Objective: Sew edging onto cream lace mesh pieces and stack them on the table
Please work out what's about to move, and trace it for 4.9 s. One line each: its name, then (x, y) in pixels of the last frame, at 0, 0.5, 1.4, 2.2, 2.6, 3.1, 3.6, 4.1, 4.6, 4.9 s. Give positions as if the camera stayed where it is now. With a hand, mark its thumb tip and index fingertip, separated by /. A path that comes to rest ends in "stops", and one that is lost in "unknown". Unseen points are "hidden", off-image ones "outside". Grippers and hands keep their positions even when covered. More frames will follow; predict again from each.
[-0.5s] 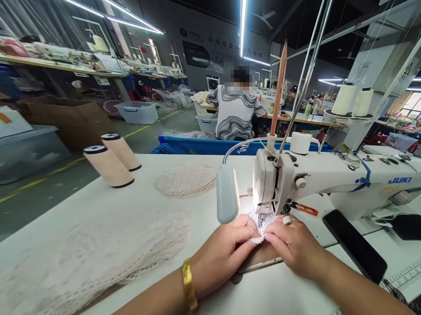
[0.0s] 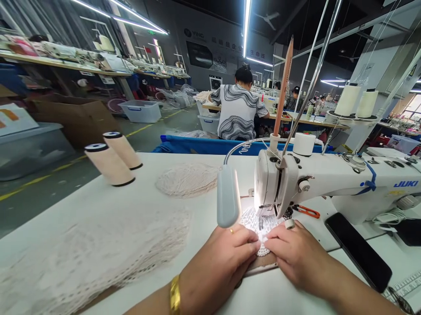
cream lace mesh piece: (259, 228) (257, 225) (251, 213) (257, 251) (263, 261) (263, 259) (264, 246) (260, 232) (257, 225) (257, 215)
left hand: (255, 248)/(259, 258) (248, 247)/(256, 258) (250, 233)/(259, 238) (254, 248)/(244, 260) (248, 248)/(251, 258) (251, 256)/(253, 267) (254, 252)/(258, 259) (251, 249)/(256, 264) (247, 248)/(259, 260) (251, 238)/(258, 248)
right hand: (277, 252)/(265, 255) (280, 247)/(266, 251) (278, 235)/(263, 230) (275, 245)/(258, 249) (284, 244)/(273, 256) (284, 249)/(276, 261) unknown

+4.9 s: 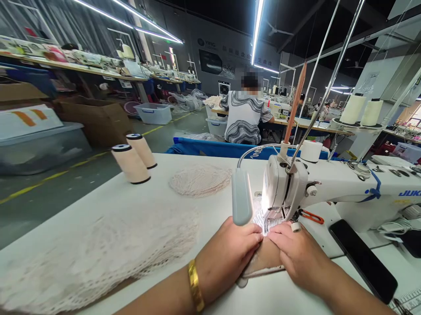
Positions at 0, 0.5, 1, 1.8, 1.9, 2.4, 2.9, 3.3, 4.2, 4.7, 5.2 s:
cream lace mesh piece: (262, 217) (259, 212) (236, 268) (260, 280) (262, 281) (267, 286) (266, 288) (265, 289) (272, 278) (274, 273) (281, 264)
left hand: (257, 239)/(263, 249) (255, 239)/(261, 223) (231, 238)/(230, 235) (249, 242)/(247, 259) (250, 243)/(249, 258) (258, 248)/(272, 240) (254, 248)/(265, 253) (259, 247)/(264, 262) (287, 293)/(275, 293) (266, 255)/(263, 263) (269, 260)/(260, 270)
right hand: (286, 249)/(266, 246) (286, 245)/(266, 239) (263, 278)/(247, 281) (268, 264)/(268, 241) (270, 258)/(267, 245) (275, 250)/(278, 263) (272, 254)/(276, 268) (273, 257)/(267, 253) unknown

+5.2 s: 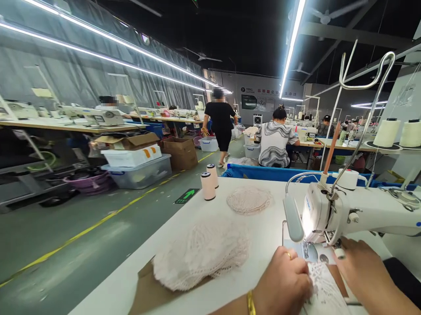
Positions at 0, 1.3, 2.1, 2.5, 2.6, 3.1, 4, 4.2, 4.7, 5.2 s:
cream lace mesh piece: (324, 290) (328, 301) (315, 278) (319, 268) (319, 268) (312, 262) (310, 257) (310, 255) (309, 249) (298, 243)
left hand: (310, 283)/(303, 291) (303, 270)/(310, 271) (303, 264)/(314, 270) (304, 260)/(305, 270) (305, 256)/(305, 269) (300, 271)/(307, 289) (300, 261)/(310, 274) (301, 257)/(309, 269) (298, 251)/(300, 250) (296, 266)/(290, 271)
right hand: (333, 251)/(330, 259) (319, 265)/(311, 269) (309, 290)/(315, 281) (319, 257)/(316, 264) (319, 258)/(317, 267) (314, 285)/(322, 291) (317, 271)/(311, 273) (318, 267)/(313, 269) (316, 261)/(307, 254) (322, 266)/(311, 264)

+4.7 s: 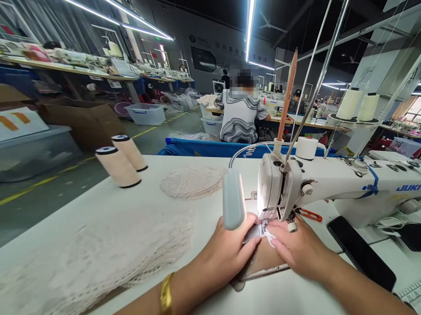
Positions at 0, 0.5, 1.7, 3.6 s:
cream lace mesh piece: (267, 229) (255, 226) (258, 237) hidden
left hand: (255, 233)/(258, 232) (252, 249)/(244, 256) (253, 254)/(258, 270) unknown
right hand: (274, 239)/(265, 234) (278, 244)/(267, 245) (282, 250)/(268, 254) (280, 238)/(266, 240)

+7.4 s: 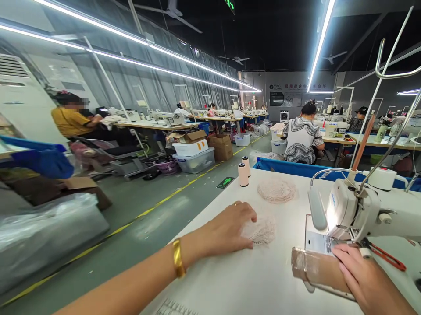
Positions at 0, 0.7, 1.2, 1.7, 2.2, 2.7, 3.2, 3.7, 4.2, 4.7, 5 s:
cream lace mesh piece: (255, 232) (297, 266) (355, 313) (342, 287) (341, 284) (340, 282) (340, 280) (338, 274) (336, 273) (337, 268) (338, 248)
right hand: (345, 264)/(330, 253) (327, 290)/(317, 260) outside/(330, 301) (330, 274)/(326, 257) (331, 270)/(330, 266) (332, 259)/(333, 265) (335, 260)/(330, 259) (340, 257)/(331, 258) (343, 258)/(336, 261) (329, 292)/(335, 273) (341, 267)/(342, 278)

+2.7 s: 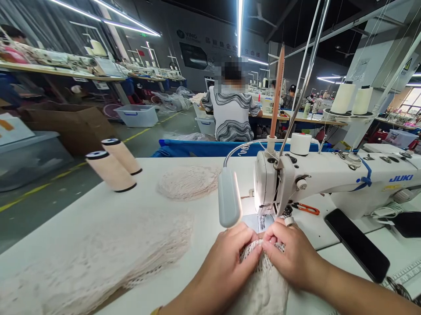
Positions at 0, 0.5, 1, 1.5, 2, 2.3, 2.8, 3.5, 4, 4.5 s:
cream lace mesh piece: (264, 280) (268, 276) (265, 269) (264, 267) (265, 259) (263, 237) (261, 232) (263, 239) (263, 235) (261, 230)
left hand: (263, 243)/(253, 261) (257, 248)/(259, 259) (254, 243)/(263, 249) (254, 239)/(263, 243) (253, 295)/(264, 268) (251, 244)/(256, 253) unknown
right hand: (265, 242)/(266, 248) (270, 239)/(265, 241) (273, 234)/(266, 239) (277, 232)/(271, 239) (264, 276)/(269, 253) (273, 246)/(275, 256) (274, 228)/(271, 238) (264, 263)/(276, 267) (258, 266)/(267, 244) (275, 243)/(268, 252)

